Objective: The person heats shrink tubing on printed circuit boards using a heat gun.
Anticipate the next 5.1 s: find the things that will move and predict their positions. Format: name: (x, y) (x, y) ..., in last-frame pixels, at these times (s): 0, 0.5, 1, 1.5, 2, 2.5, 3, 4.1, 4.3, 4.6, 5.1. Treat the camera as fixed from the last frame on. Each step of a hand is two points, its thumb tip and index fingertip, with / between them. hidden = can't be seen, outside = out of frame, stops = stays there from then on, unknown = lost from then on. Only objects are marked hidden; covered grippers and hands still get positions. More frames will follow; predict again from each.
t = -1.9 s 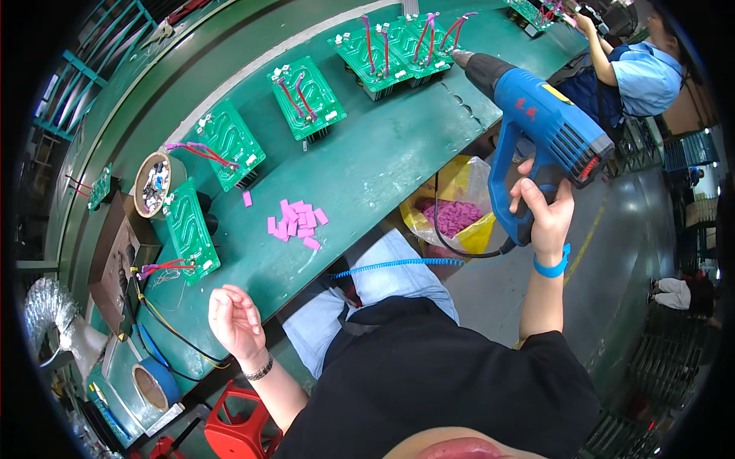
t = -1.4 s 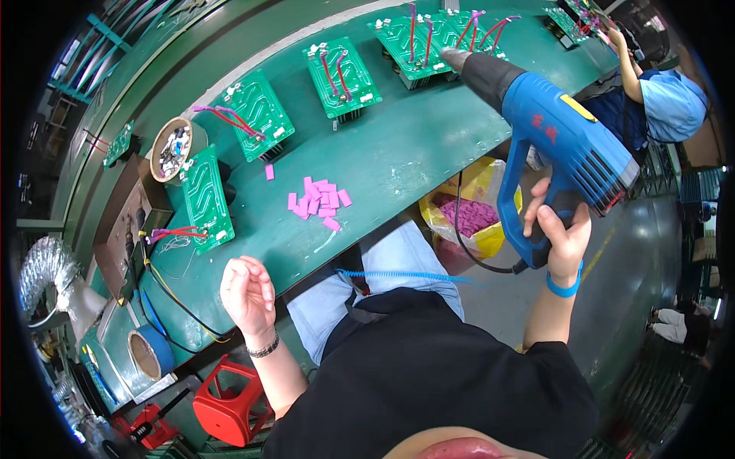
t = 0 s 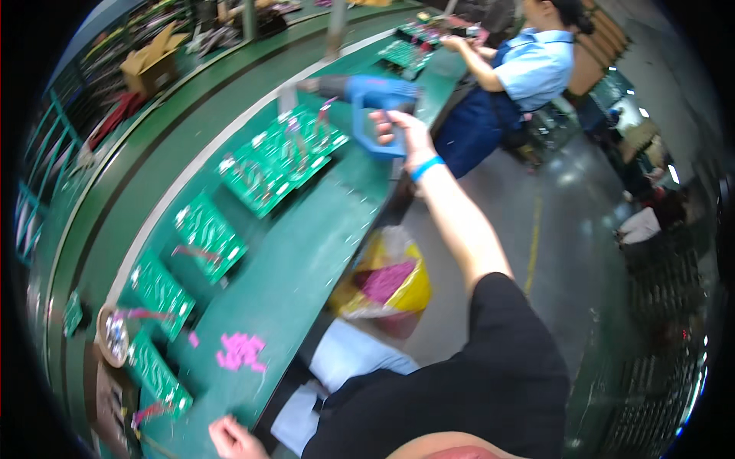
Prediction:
blue heat gun: (373, 94) (328, 93) (343, 90) stops
left hand: (224, 420)/(231, 422) (225, 421)/(230, 425) (229, 412)/(233, 413) (238, 400)/(241, 402) (219, 412)/(225, 412) (203, 414)/(210, 410) (206, 410)/(212, 405) (201, 408)/(207, 405) (196, 406)/(201, 403) stops
right hand: (394, 112)/(381, 114) (350, 97)/(344, 105) (366, 100)/(379, 99) (392, 119)/(384, 101) (405, 284)/(391, 276) (439, 320)/(422, 315) (454, 313)/(430, 317) (462, 306)/(440, 324) (474, 308)/(451, 327) (495, 308)/(475, 323) (483, 320)/(462, 329)

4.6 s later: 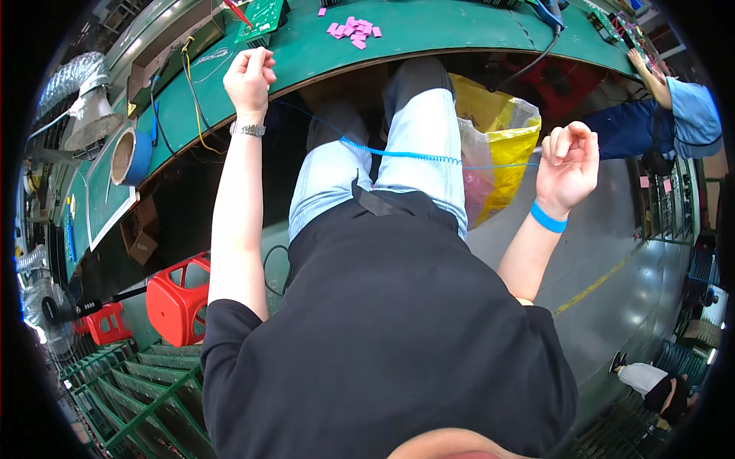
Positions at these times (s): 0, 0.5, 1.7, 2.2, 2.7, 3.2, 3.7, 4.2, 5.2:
left hand: (261, 49)/(269, 52) (262, 48)/(269, 53) (269, 74)/(275, 78) (273, 85)/(277, 88) (272, 84)/(277, 87) outside outside outside (116, 10)/(123, 3)
right hand: (595, 140)/(575, 124) (580, 142)/(560, 129) (539, 6)/(539, 9) outside outside (494, 15)/(497, 7) (456, 31)/(454, 22) (446, 22)/(449, 15) (456, 19)/(457, 13)

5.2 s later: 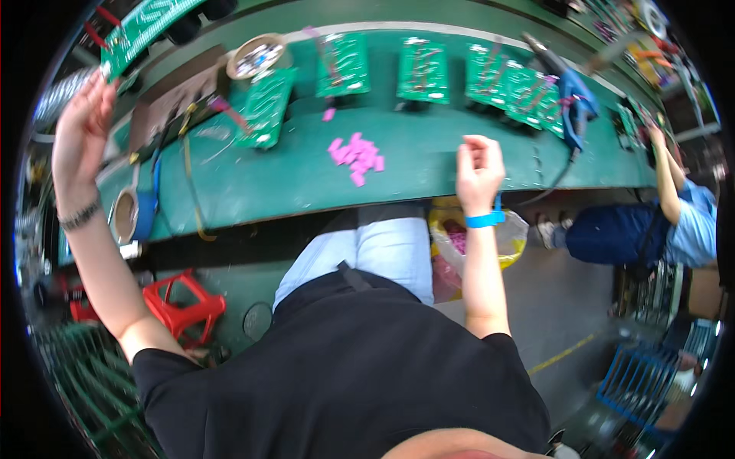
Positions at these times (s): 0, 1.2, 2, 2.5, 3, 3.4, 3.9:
green circuit board with red wires: (149, 25) (220, 197) (250, 143) (225, 141) stops
green circuit board with red wires: (266, 108) (249, 115) stops
pink heat-shrink sleeve: (328, 115) (328, 115) (318, 107) (309, 100) (280, 88) (271, 94) (280, 91)
left hand: (100, 88)/(111, 69) (232, 241)/(228, 236) (248, 183)/(259, 181) (268, 179)/(254, 142) (281, 108)/(281, 101) (278, 109)/(277, 104) (281, 106)/(275, 103)
right hand: (466, 147)/(468, 141) (279, 146)/(287, 154) (344, 125)/(340, 118) (316, 104)/(316, 91) (297, 88)/(299, 71) (291, 94)/(287, 78) (301, 86)/(296, 73)

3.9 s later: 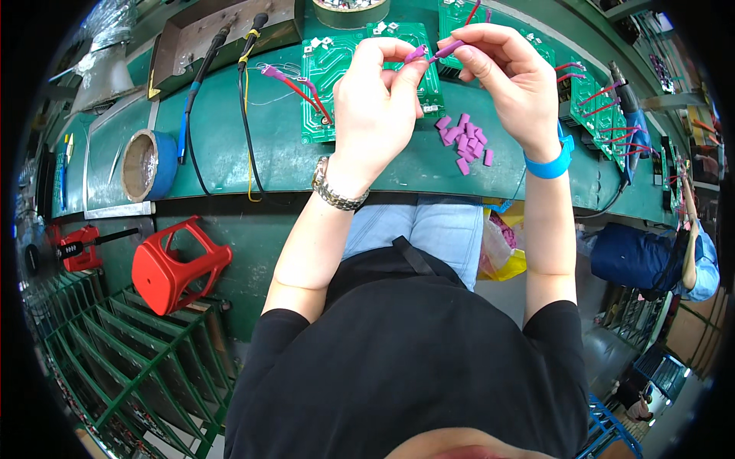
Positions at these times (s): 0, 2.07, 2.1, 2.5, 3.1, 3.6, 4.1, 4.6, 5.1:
pink heat-shrink sleeve: (449, 49) (414, 99) stops
pink heat-shrink sleeve: hidden hidden hidden hidden (471, 128) (433, 16) (410, 17) (400, 77) (396, 89)
left hand: (425, 63)/(411, 55) (386, 57)/(387, 43) (386, 57)/(388, 43) (387, 53)/(391, 42) (387, 41)/(389, 31) (411, 37)/(418, 23) (418, 35)/(407, 19) (396, 76)/(392, 69) (394, 95)/(388, 81)
right hand: (465, 52)/(457, 33) (412, 106)/(420, 92) (414, 108)/(421, 94) (423, 100)/(427, 89) (475, 131)/(477, 120) (457, 17)/(455, 5) (429, 17)/outside (460, 51)/(453, 34) (465, 122)/(462, 109)

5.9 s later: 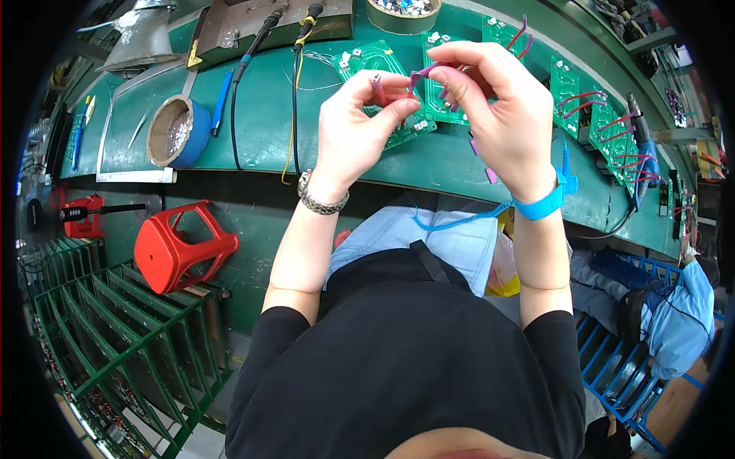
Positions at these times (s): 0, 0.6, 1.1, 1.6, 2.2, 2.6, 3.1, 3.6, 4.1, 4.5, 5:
pink heat-shrink sleeve: (427, 71) (409, 88) (394, 92) (401, 122) stops
pink heat-shrink sleeve: hidden hidden hidden (488, 138) (429, 68) (373, 55) (376, 81) (364, 78) (371, 108) (365, 110) hidden
left hand: (412, 104)/(406, 84) (416, 111)/(406, 82) (401, 102)/(396, 92) (397, 124)/(390, 107) (383, 102)/(381, 86) (386, 86)/(388, 80) (385, 101)/(366, 58) (366, 93)/(359, 71) (379, 120)/(379, 108) (366, 119)/(364, 112) (348, 120)/(344, 101)
right hand: (444, 75)/(442, 57) (425, 89)/(419, 72) (520, 126)/(520, 112) (488, 144)/(490, 136) (448, 73)/(443, 53) (390, 53)/(377, 36) (392, 89)/(385, 71) (479, 91)/(478, 56) (554, 157)/(555, 139) (606, 201)/(608, 189) (637, 189)/(637, 197)

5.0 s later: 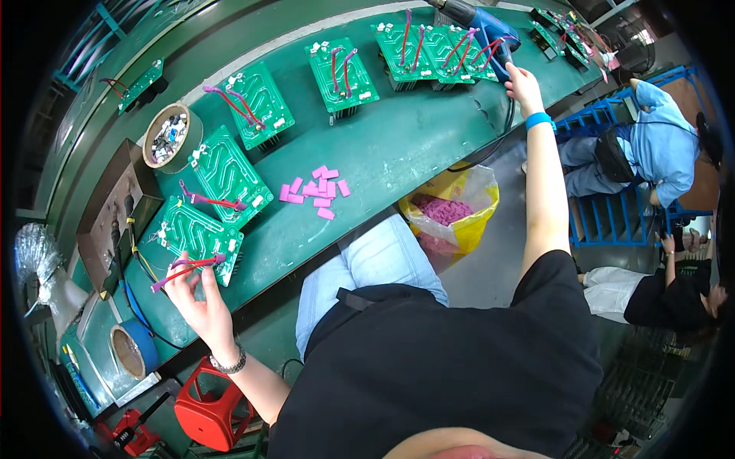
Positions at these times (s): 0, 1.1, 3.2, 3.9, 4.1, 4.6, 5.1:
green circuit board with red wires: (200, 238) (192, 202) stops
pair of green circuit boards with red wires: (465, 55) (465, 55) (460, 49) (565, 36) (557, 43) (541, 48) (535, 43)
left hand: (202, 272)/(189, 262) (183, 225)/(170, 203) (201, 282)/(190, 275) (201, 288)/(193, 280) (200, 296)/(194, 288) stops
right hand: (504, 63)/(513, 68) (508, 44)/(504, 52) (467, 27)/(463, 29) (595, 13)/(588, 13) (571, 21)/(569, 23) (552, 40)/(552, 42) (524, 56)/(542, 56)

